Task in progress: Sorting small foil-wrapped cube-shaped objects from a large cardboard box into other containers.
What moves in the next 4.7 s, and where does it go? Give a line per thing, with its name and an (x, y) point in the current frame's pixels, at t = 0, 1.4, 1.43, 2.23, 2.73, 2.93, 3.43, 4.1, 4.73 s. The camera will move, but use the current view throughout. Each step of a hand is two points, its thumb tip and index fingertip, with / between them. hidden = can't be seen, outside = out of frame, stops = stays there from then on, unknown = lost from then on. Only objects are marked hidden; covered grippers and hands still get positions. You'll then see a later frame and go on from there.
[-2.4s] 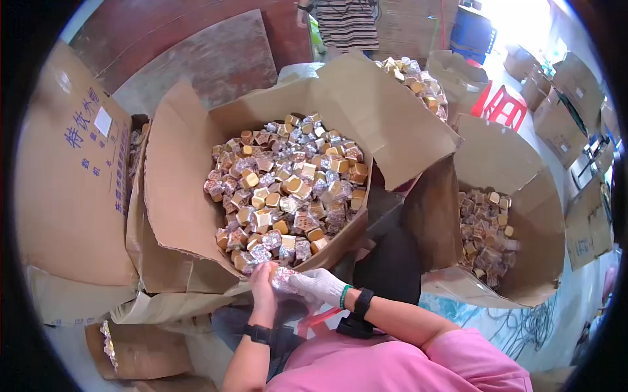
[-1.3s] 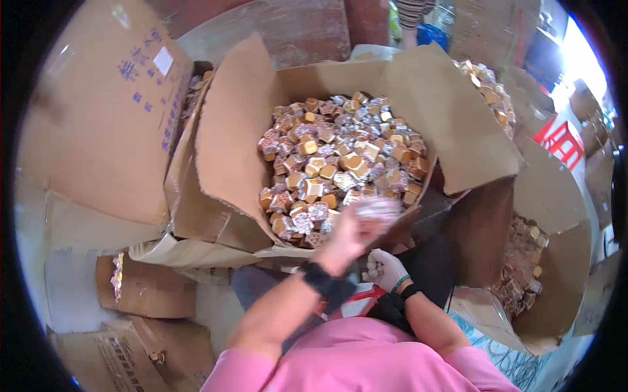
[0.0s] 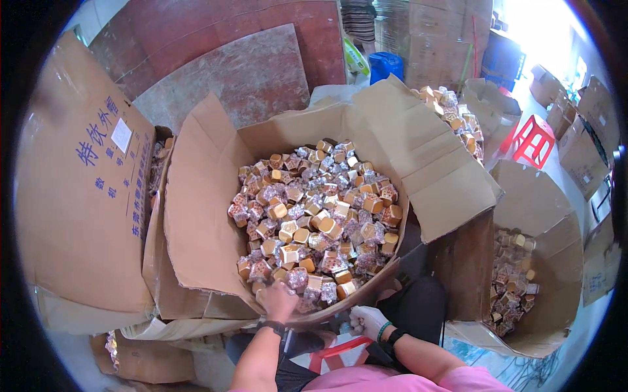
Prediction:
foil-wrapped gold cube: hidden (318, 309) (318, 310) (315, 315) (317, 319) (313, 307) (429, 268) hidden hidden
left hand: (293, 298)/(280, 286) (319, 305)/(304, 291) (319, 304)/(304, 290) (297, 297)/(303, 301) (298, 298)/(309, 300) (297, 300)/(306, 295) (408, 253)/(421, 252) (267, 289)/(264, 293) (278, 295)/(265, 292)
right hand: (355, 312)/(357, 317) (329, 314)/(334, 316) (328, 316)/(335, 316) (329, 316)/(333, 325) (330, 317)/(334, 329) (342, 301)/(342, 315) (352, 311)/(352, 313) (353, 314)/(354, 317) (350, 309)/(349, 314)

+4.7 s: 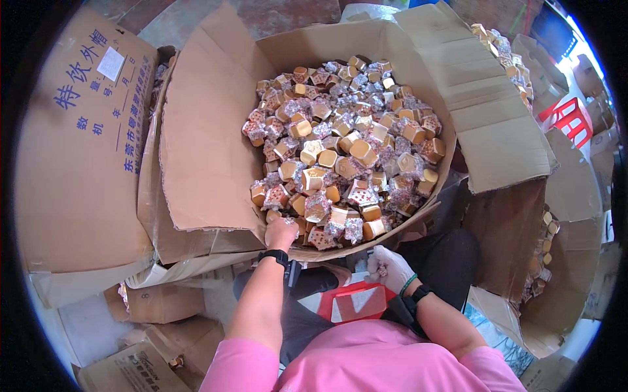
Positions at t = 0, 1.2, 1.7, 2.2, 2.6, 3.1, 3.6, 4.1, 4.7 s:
foil-wrapped gold cube: hidden (297, 221) (317, 238) (333, 262) (328, 274) (323, 259) (330, 255) (596, 264) hidden
left hand: (296, 225)/(281, 221) (299, 219)/(289, 215) (307, 223)/(310, 223) (325, 244)/(330, 246) (326, 255)/(337, 258) (312, 243)/(324, 246) (317, 236)/(332, 238) (547, 254)/(533, 247) (331, 213)/(323, 221)
right hand: (376, 253)/(374, 258) (367, 270)/(367, 271) (358, 260)/(356, 264) (335, 283)/(351, 279) (335, 288)/(340, 287) (352, 215)/(360, 200) (376, 244)/(379, 228) (373, 249)/(368, 232) (385, 251)/(381, 234)

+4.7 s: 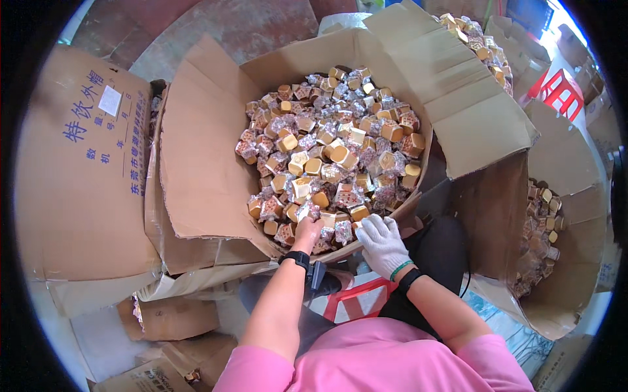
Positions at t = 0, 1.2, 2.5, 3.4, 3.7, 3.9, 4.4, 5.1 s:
foil-wrapped gold cube: hidden (328, 231) (321, 260) (317, 248) (277, 231) (308, 228) (436, 210) hidden
left hand: (323, 219)/(317, 227) (315, 231)/(324, 225) (313, 239)/(322, 243) (302, 237)/(309, 237) (277, 227)/(271, 224) (297, 232)/(289, 235) (407, 189)/(419, 196) (300, 222)/(298, 216)
right hand: (372, 247)/(365, 231) (335, 248)/(347, 241) (326, 262)/(337, 278) (363, 227)/(359, 222) (369, 232)/(372, 231) (367, 233)/(369, 230) stops

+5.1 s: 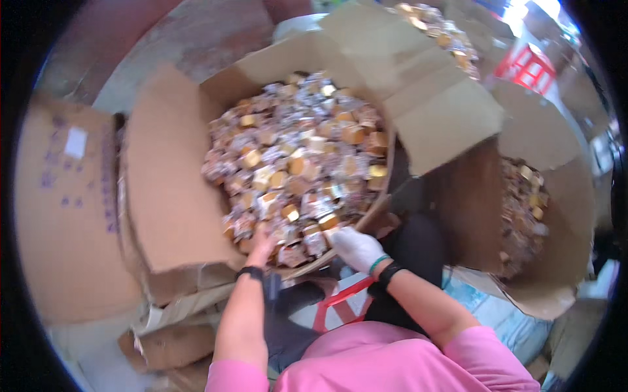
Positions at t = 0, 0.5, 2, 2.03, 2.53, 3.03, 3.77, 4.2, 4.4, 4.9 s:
foil-wrapped gold cube: hidden (279, 234) (276, 207) (276, 208) (277, 227) (260, 257) (242, 263) (263, 260) (275, 254) (288, 256)
foil-wrapped gold cube: hidden hidden hidden hidden hidden (287, 246) (278, 275) (286, 288) (289, 289) (298, 298)
left hand: (276, 237)/(273, 231) (287, 236)/(276, 233) (267, 198)/(272, 202) (267, 198)/(272, 202) (253, 228)/(270, 219) (237, 259)/(263, 240) (230, 266)/(252, 256) (251, 265)/(269, 254) (258, 258)/(277, 253) (277, 262)/(289, 254)
right hand: (337, 244)/(337, 239) (335, 246)/(333, 240) (334, 248)/(332, 240) (334, 248)/(332, 240) (336, 243)/(336, 240) (325, 230)/(326, 222) (297, 275)/(302, 268) (291, 294)/(303, 283) (291, 304)/(302, 295) (321, 249)/(322, 249)

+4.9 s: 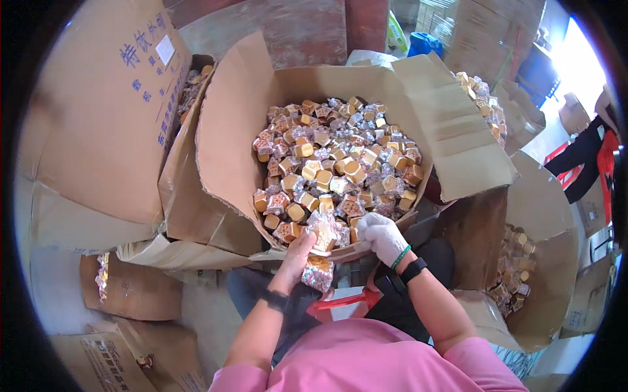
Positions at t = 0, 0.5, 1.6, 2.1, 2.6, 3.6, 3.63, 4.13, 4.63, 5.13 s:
foil-wrapped gold cube: (323, 233) (344, 247) (335, 246) (321, 228) (330, 220) hidden hidden hidden hidden hidden
foil-wrapped gold cube: (317, 274) (320, 282) (312, 281) (319, 263) (328, 251) hidden hidden hidden hidden hidden
left hand: (312, 233)/(322, 233) (337, 254)/(328, 234) (318, 241)/(328, 246) (305, 228)/(327, 231) (313, 222)/(331, 226) (361, 199)/(363, 202) (346, 197)/(348, 200) (327, 233)/(321, 233) (345, 229)/(332, 226) (325, 250)/(326, 236)
right hand: (363, 229)/(363, 229) (349, 222)/(353, 236) (356, 233)/(359, 248) (377, 228)/(373, 233) (368, 259)/(366, 255) (368, 262)/(366, 261) (370, 262)/(368, 261) (363, 265)/(362, 265) (361, 264)/(359, 268) (358, 265)/(354, 269)

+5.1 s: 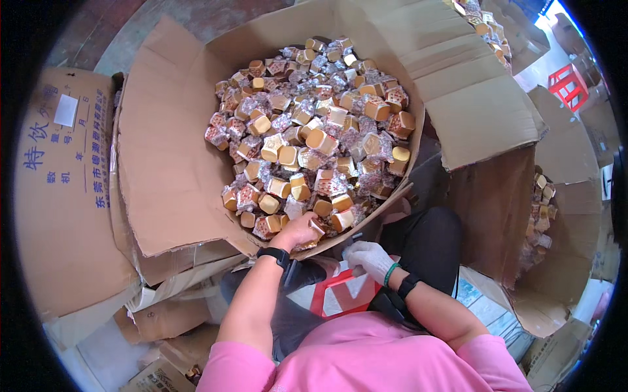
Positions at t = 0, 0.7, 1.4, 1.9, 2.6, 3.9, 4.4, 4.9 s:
foil-wrapped gold cube: (314, 231) (323, 207) (333, 192) (337, 194) (294, 237) (295, 270) (297, 280) (310, 294)
foil-wrapped gold cube: hidden hidden hidden hidden hidden (306, 232) (308, 235) (330, 251)
left hand: (315, 234)/(315, 216) (329, 206)/(322, 194) (333, 181)/(334, 177) (335, 184)/(335, 186) (272, 217)/(293, 213) (289, 246)/(297, 238) (290, 260)/(296, 255) (309, 276)/(309, 237)
right hand: (351, 256)/(348, 260) (351, 258)/(348, 260) (346, 259)/(343, 265) (343, 257)/(344, 266) (321, 249)/(330, 234) (307, 297)/(310, 284) (359, 233)/(349, 237) (347, 236)/(353, 252)

